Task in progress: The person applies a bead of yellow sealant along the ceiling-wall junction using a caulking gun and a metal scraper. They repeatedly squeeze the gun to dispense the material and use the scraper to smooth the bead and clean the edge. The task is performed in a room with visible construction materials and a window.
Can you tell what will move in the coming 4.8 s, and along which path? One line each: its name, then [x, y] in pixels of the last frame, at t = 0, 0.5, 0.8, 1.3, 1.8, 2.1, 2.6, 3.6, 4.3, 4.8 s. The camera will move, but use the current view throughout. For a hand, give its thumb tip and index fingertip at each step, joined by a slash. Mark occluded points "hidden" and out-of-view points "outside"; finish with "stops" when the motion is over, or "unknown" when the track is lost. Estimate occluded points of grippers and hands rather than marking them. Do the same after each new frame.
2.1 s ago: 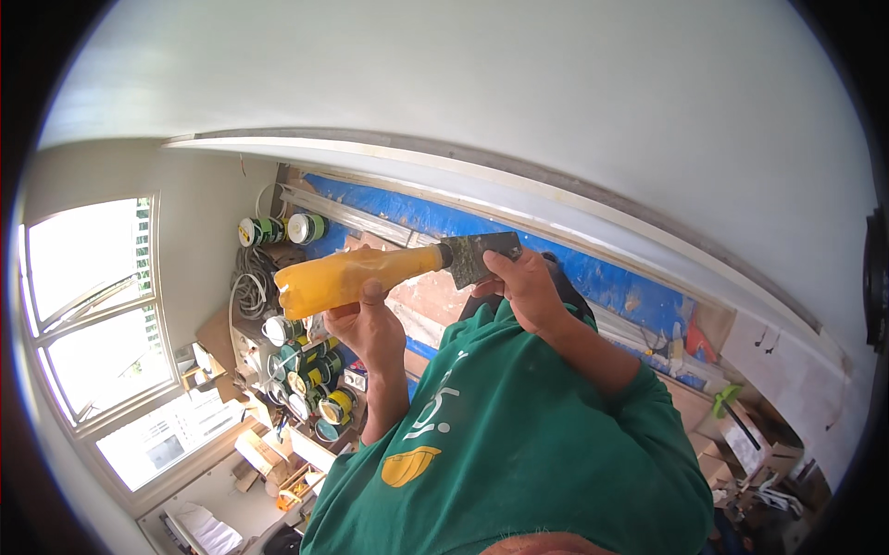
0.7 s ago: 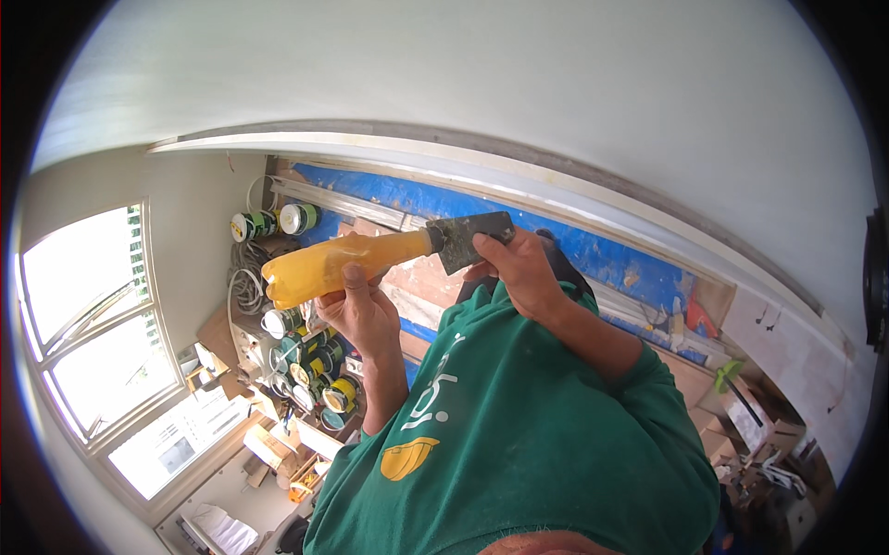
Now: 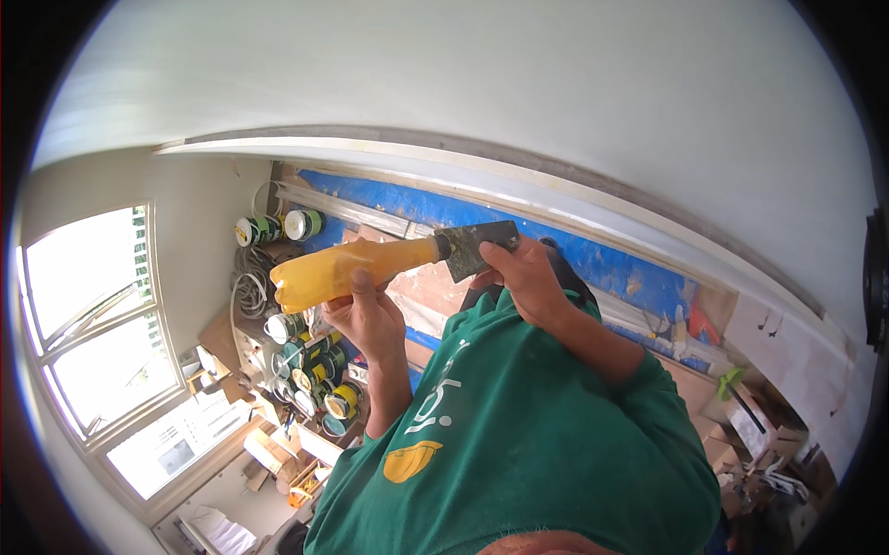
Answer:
plastic bottle of yellow glue: [354, 271] [356, 270] [354, 271] [368, 265] [394, 259] [402, 248] [394, 246] [384, 222] [377, 227] [377, 225]
dark flat scraper: [478, 248] [480, 249] [477, 249] [479, 247] [460, 244] [433, 270] [434, 138] [431, 131] [403, 136] [421, 134]
left hand: [359, 267]/[348, 253] [360, 269]/[349, 255] [355, 270]/[349, 254] [353, 272]/[359, 249] [391, 259]/[392, 246] [381, 250]/[402, 239] [371, 245]/[394, 239] [362, 221]/[384, 216] stops
right hand: [485, 245]/[475, 241] [486, 246]/[476, 241] [485, 246]/[471, 241] [486, 244]/[474, 238] [481, 257]/[471, 241] [451, 265]/[437, 253] [430, 143]/[430, 133] [428, 141]/[432, 131] [409, 138]/[415, 130] [415, 138]/[424, 128]

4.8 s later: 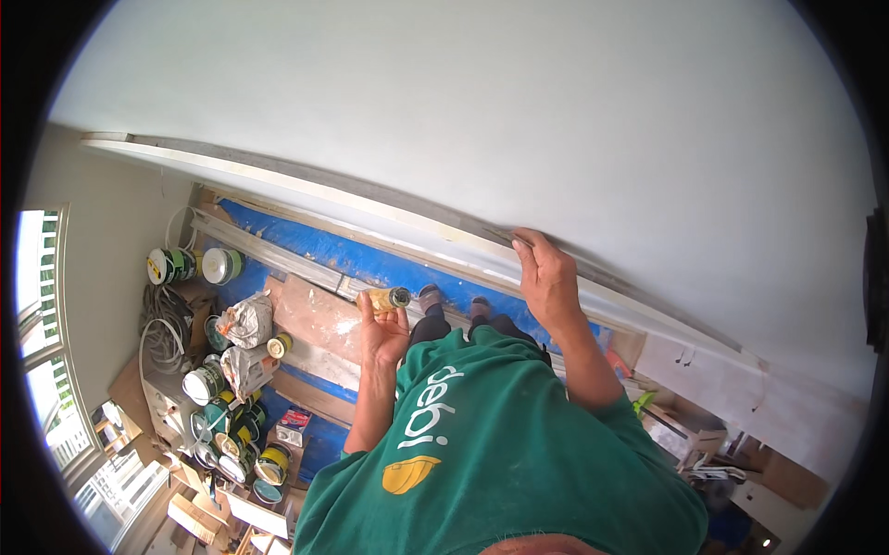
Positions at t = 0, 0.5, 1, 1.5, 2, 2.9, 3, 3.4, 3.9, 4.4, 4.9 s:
dark flat scraper: [520, 237] [471, 223] [475, 222] [448, 210] [540, 243] [514, 239] [532, 251] [551, 250] [537, 262] [583, 273] [559, 260]
right hand: [517, 241]/[520, 230] [480, 233]/[483, 223] [483, 230]/[482, 221] [449, 215]/[449, 206] [534, 250]/[532, 237] [526, 245]/[522, 236] [546, 252]/[543, 244] [551, 258]/[551, 263] [556, 275]/[547, 256] [587, 276]/[582, 265] [568, 261]/[567, 252]

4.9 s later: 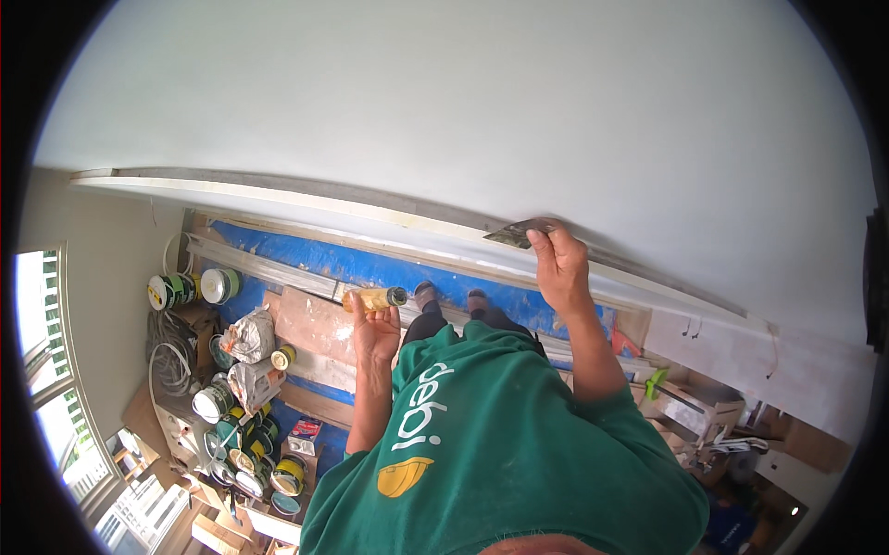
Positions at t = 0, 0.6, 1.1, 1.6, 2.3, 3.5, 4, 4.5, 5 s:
plastic bottle of yellow glue: [375, 298] [369, 294] [370, 291] [368, 288] [365, 297] [360, 292] [473, 359] [502, 362] [476, 377]
dark flat scraper: [521, 233] [534, 225] [529, 228] [496, 223] [476, 218] [509, 288] [535, 319] [554, 325] [540, 330]
left hand: [348, 296]/[371, 291] [344, 292]/[366, 287] [345, 288]/[367, 284] [345, 285]/[366, 282] [340, 294]/[363, 290] [347, 293]/[353, 276] [501, 363]/[448, 336] [518, 366]/[485, 344] [500, 377]/[458, 356]
right hand: [529, 233]/[528, 224] [528, 234]/[530, 227] [523, 236]/[524, 227] [506, 233]/[508, 231] [484, 225]/[486, 220] [515, 287]/[504, 279] [533, 328]/[524, 317] [557, 323]/[545, 321] [545, 326]/[533, 326]

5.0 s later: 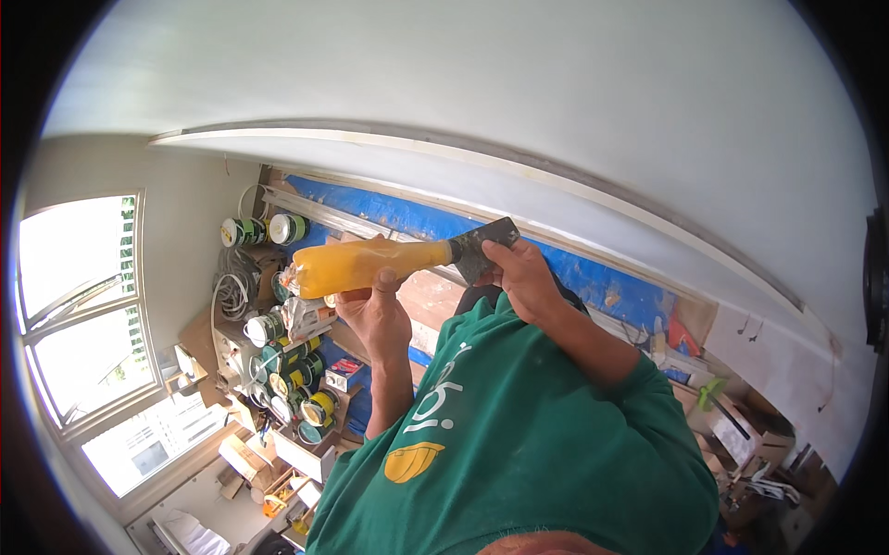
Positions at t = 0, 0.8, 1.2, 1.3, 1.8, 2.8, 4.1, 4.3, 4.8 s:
plastic bottle of yellow glue: [368, 265] [370, 265] [367, 264] [367, 264] [370, 263] [368, 264] [380, 256] [392, 257] [404, 255]
dark flat scraper: [483, 248] [486, 242] [486, 241] [486, 241] [486, 240] [484, 240] [487, 236] [491, 229] [483, 238]
left hand: [387, 267]/[361, 244] [386, 262]/[366, 244] [378, 263]/[364, 246] [377, 263]/[363, 247] [379, 261]/[366, 244] [375, 262]/[362, 247] [367, 258]/[377, 241] [376, 260]/[388, 246] [381, 255]/[400, 244]
right hand: [487, 243]/[476, 243] [491, 240]/[480, 237] [492, 240]/[479, 238] [492, 240]/[479, 237] [492, 238]/[481, 235] [489, 238]/[478, 237] [492, 231]/[479, 227] [493, 229]/[481, 222] [481, 246]/[470, 233]

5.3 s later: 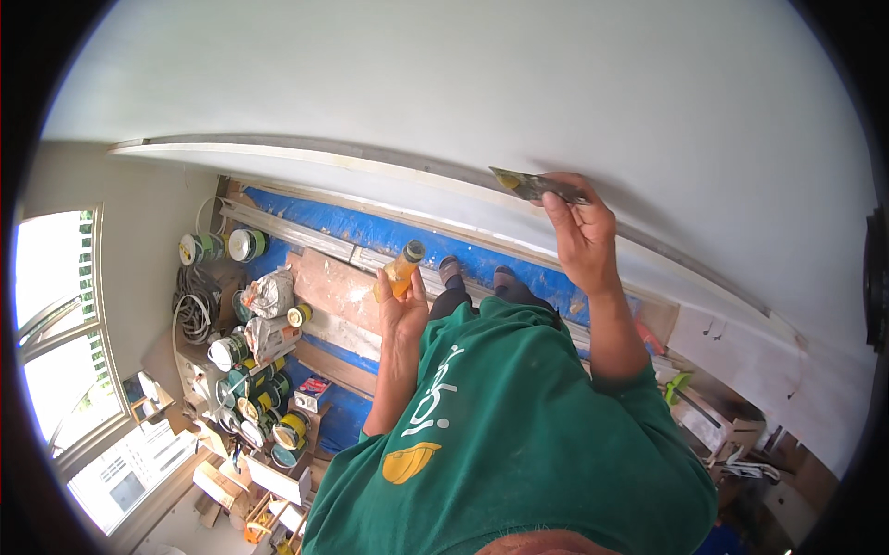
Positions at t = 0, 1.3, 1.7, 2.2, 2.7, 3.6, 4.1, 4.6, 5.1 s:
plastic bottle of yellow glue: [401, 272] [373, 255] [371, 253] [377, 252] stops
dark flat scraper: [536, 186] [497, 174] [463, 176] [500, 189] [517, 195] [542, 193] [524, 190] [528, 192] [521, 191]
left hand: [386, 272]/[396, 266] [349, 248]/[374, 247] [346, 246]/[371, 246] [353, 244]/[377, 245] [360, 252]/[382, 253] stops
right hand: [546, 201]/[536, 185] [499, 182]/[501, 172] [472, 181]/[475, 173] [512, 193]/[509, 186] [529, 203]/[520, 188] [550, 200]/[548, 192] [537, 192]/[536, 183] [536, 199]/[537, 191] [528, 199]/[529, 192]

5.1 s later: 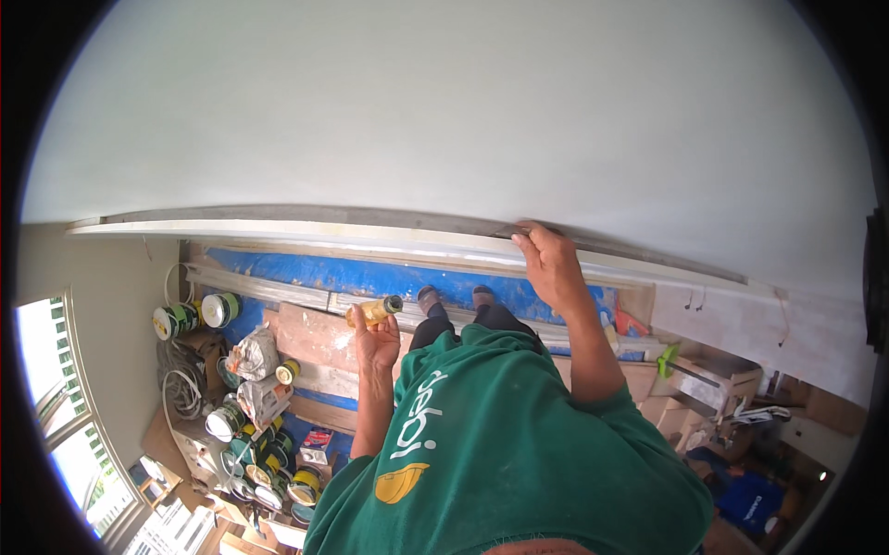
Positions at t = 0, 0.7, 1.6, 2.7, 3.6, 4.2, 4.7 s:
plastic bottle of yellow glue: [374, 311] [371, 312] [360, 311] [352, 313] [349, 302] [371, 317] [490, 375]
dark flat scraper: [511, 230] [492, 230] [437, 222] [399, 231] [496, 229] [528, 306] [554, 325]
left hand: [352, 308]/[371, 304] [348, 310]/[369, 305] [338, 310]/[360, 304] [331, 313]/[350, 306] [326, 303]/[346, 295] [351, 325]/[362, 305] [501, 382]/[466, 361]
right hand: [520, 238]/[518, 230] [505, 231]/[504, 221] [450, 228]/[450, 217] [408, 232]/[404, 223] [509, 239]/[504, 231] [534, 311]/[531, 302] [563, 328]/[551, 314]

